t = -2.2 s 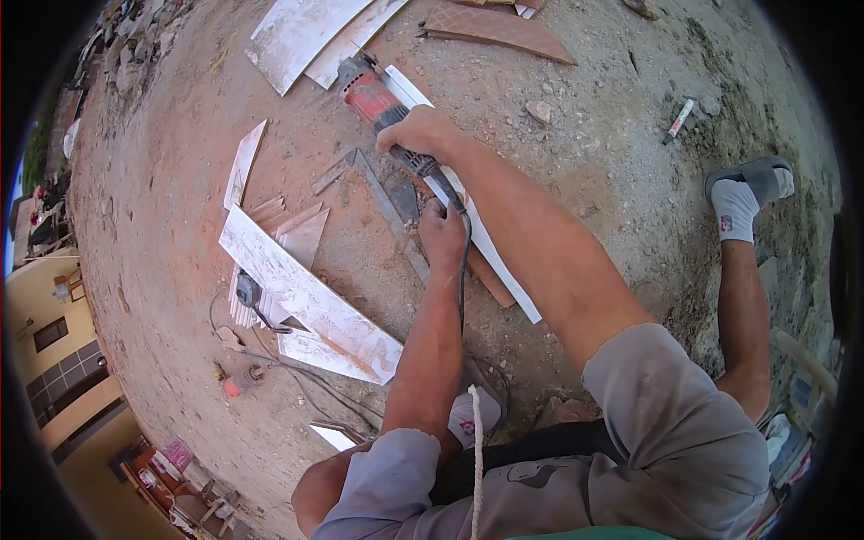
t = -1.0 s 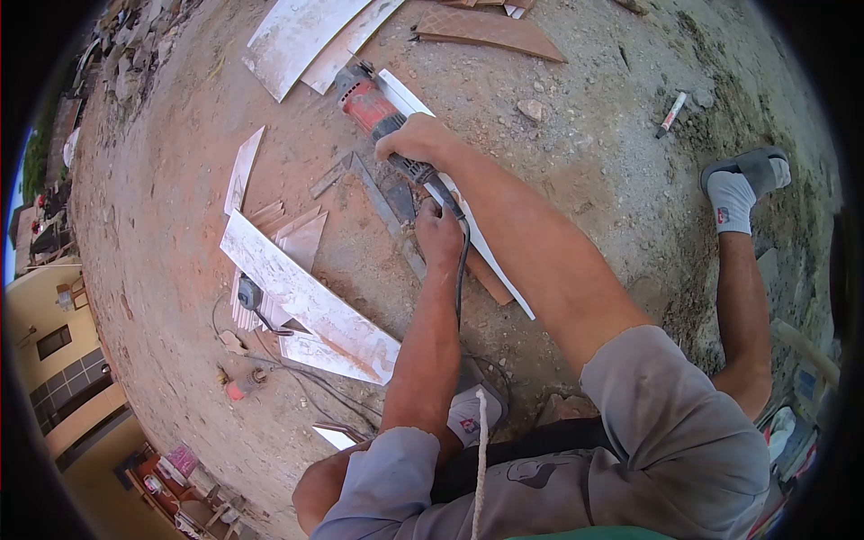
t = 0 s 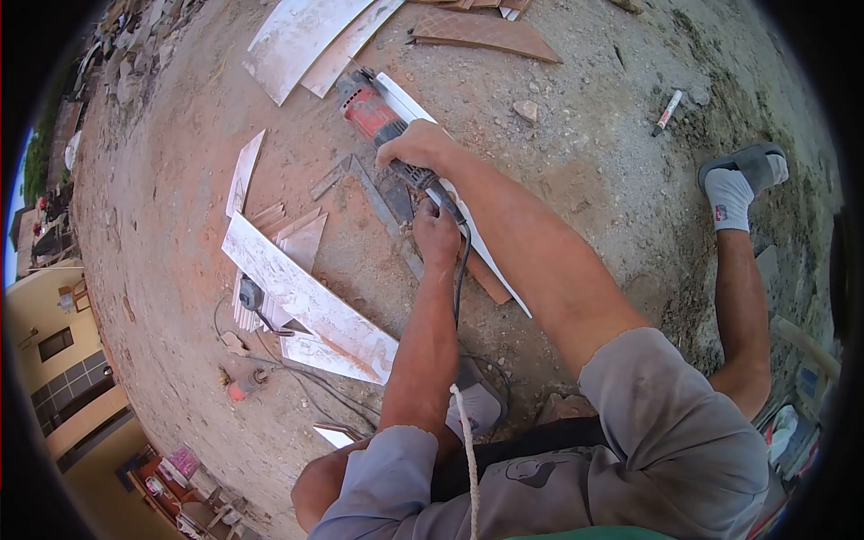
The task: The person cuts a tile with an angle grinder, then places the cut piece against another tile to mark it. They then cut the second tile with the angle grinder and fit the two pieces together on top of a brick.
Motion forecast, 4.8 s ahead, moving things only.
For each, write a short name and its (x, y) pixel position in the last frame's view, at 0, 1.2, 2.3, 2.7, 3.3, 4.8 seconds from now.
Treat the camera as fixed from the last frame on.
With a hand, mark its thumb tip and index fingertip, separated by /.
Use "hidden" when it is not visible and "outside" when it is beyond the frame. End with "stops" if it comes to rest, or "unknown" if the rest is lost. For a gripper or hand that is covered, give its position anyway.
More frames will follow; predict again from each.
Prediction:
red and black angle grinder: (381, 124) (385, 128) (391, 134) (393, 135) (394, 136) (403, 145)
right hand: (384, 163)/(409, 153) (390, 170)/(416, 160) (397, 177)/(422, 166) (400, 180)/(425, 172) (399, 181)/(425, 170) (410, 189)/(435, 180)

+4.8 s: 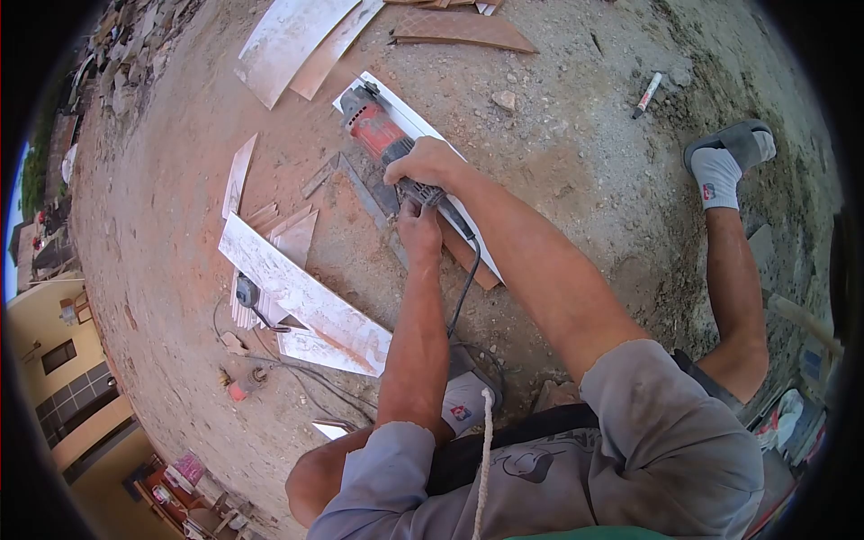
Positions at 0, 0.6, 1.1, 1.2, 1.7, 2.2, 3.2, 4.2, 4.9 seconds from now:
red and black angle grinder: (385, 139) (387, 142) (390, 144) (390, 144) (393, 146) (396, 148) hidden (412, 162) (416, 164)
right hand: (392, 180)/(418, 171) (396, 184)/(421, 172) (398, 188)/(423, 175) (399, 189)/(423, 176) (401, 191)/(426, 178) (404, 194)/(430, 182) unknown

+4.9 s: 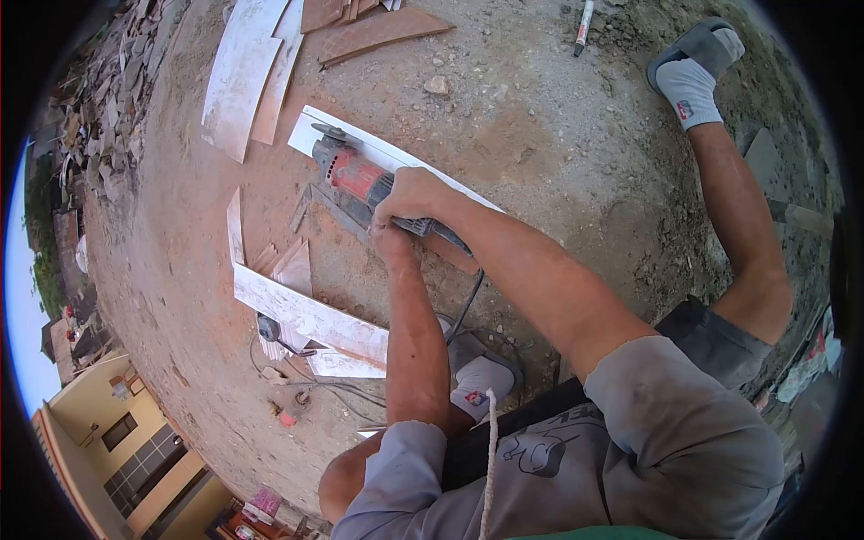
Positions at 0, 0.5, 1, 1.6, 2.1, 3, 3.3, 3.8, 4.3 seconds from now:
red and black angle grinder: (363, 180) (367, 181) (368, 183) (375, 186) (378, 188) (385, 191) (387, 193) (390, 195) (394, 198)
right hand: (388, 222)/(405, 201) (389, 223)/(411, 201) (391, 225)/(413, 201) (398, 231)/(419, 202) (402, 232)/(424, 206) (410, 237)/(430, 207) (414, 237)/(430, 211) (417, 239)/(433, 213) (421, 244)/(438, 212)

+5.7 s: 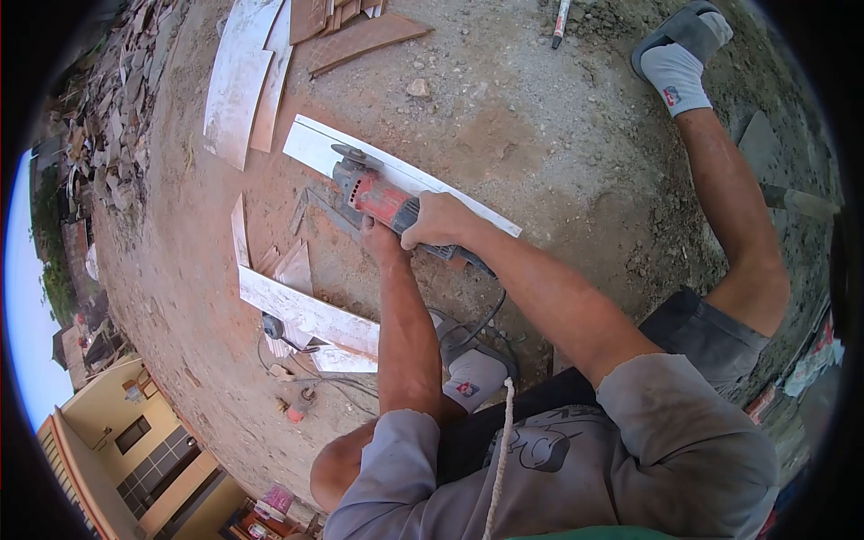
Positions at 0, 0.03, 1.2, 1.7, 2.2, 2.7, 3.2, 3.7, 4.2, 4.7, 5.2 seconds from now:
red and black angle grinder: (387, 202) (388, 202) (394, 206) (393, 206) (398, 208) (402, 212) (405, 212) (410, 215) (414, 217) stops
left hand: (376, 203)/(381, 196) (376, 204)/(381, 196) (334, 222)/(342, 222) (332, 170)/(338, 191) (331, 169)/(337, 186) (331, 169)/(338, 186) (332, 171)/(332, 185) stops
right hand: (412, 247)/(429, 214) (413, 247)/(430, 214) (421, 250)/(436, 219) (418, 249)/(436, 215) (424, 250)/(440, 216) (428, 254)/(445, 219) (430, 256)/(448, 220) (438, 257)/(453, 223) (441, 259)/(455, 225) stops

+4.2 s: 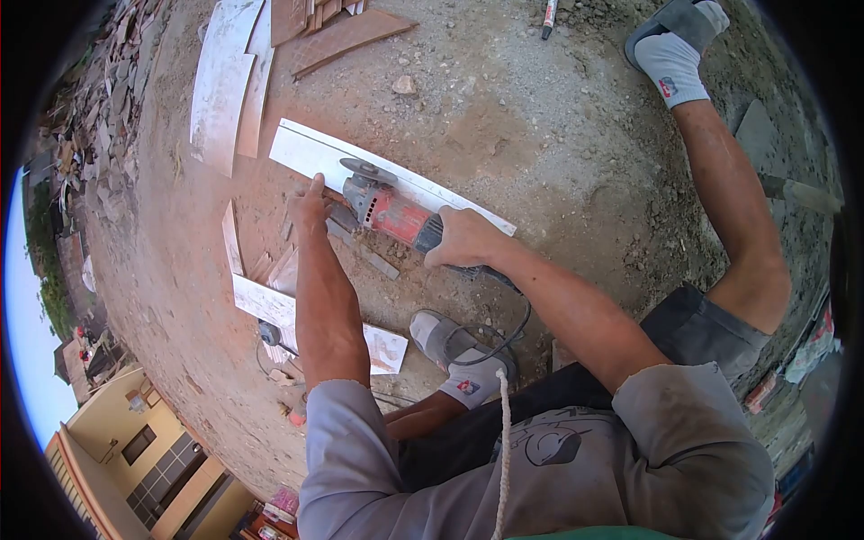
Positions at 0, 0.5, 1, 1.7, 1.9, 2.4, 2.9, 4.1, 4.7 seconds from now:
red and black angle grinder: (405, 220) (408, 222) (411, 223) (415, 226) (417, 226) (418, 228) (422, 230) (433, 237) (437, 238)
right hand: (434, 262)/(448, 226) (438, 263)/(451, 228) (439, 266)/(454, 227) (446, 270)/(459, 230) (447, 271)/(460, 231) (450, 273)/(461, 233) (454, 273)/(463, 234) (466, 279)/(475, 240) (469, 281)/(478, 241)

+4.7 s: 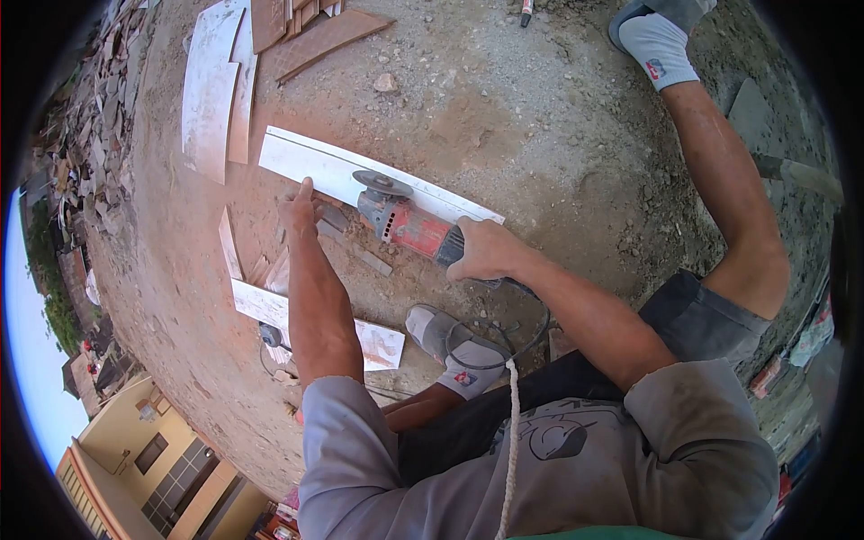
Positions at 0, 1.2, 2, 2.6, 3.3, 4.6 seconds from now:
red and black angle grinder: (424, 234) (431, 237) (439, 240) (442, 242) hidden (457, 248)
right hand: (458, 275)/(466, 234) (463, 277)/(474, 236) (473, 280)/(484, 240) (476, 282)/(487, 242) unknown

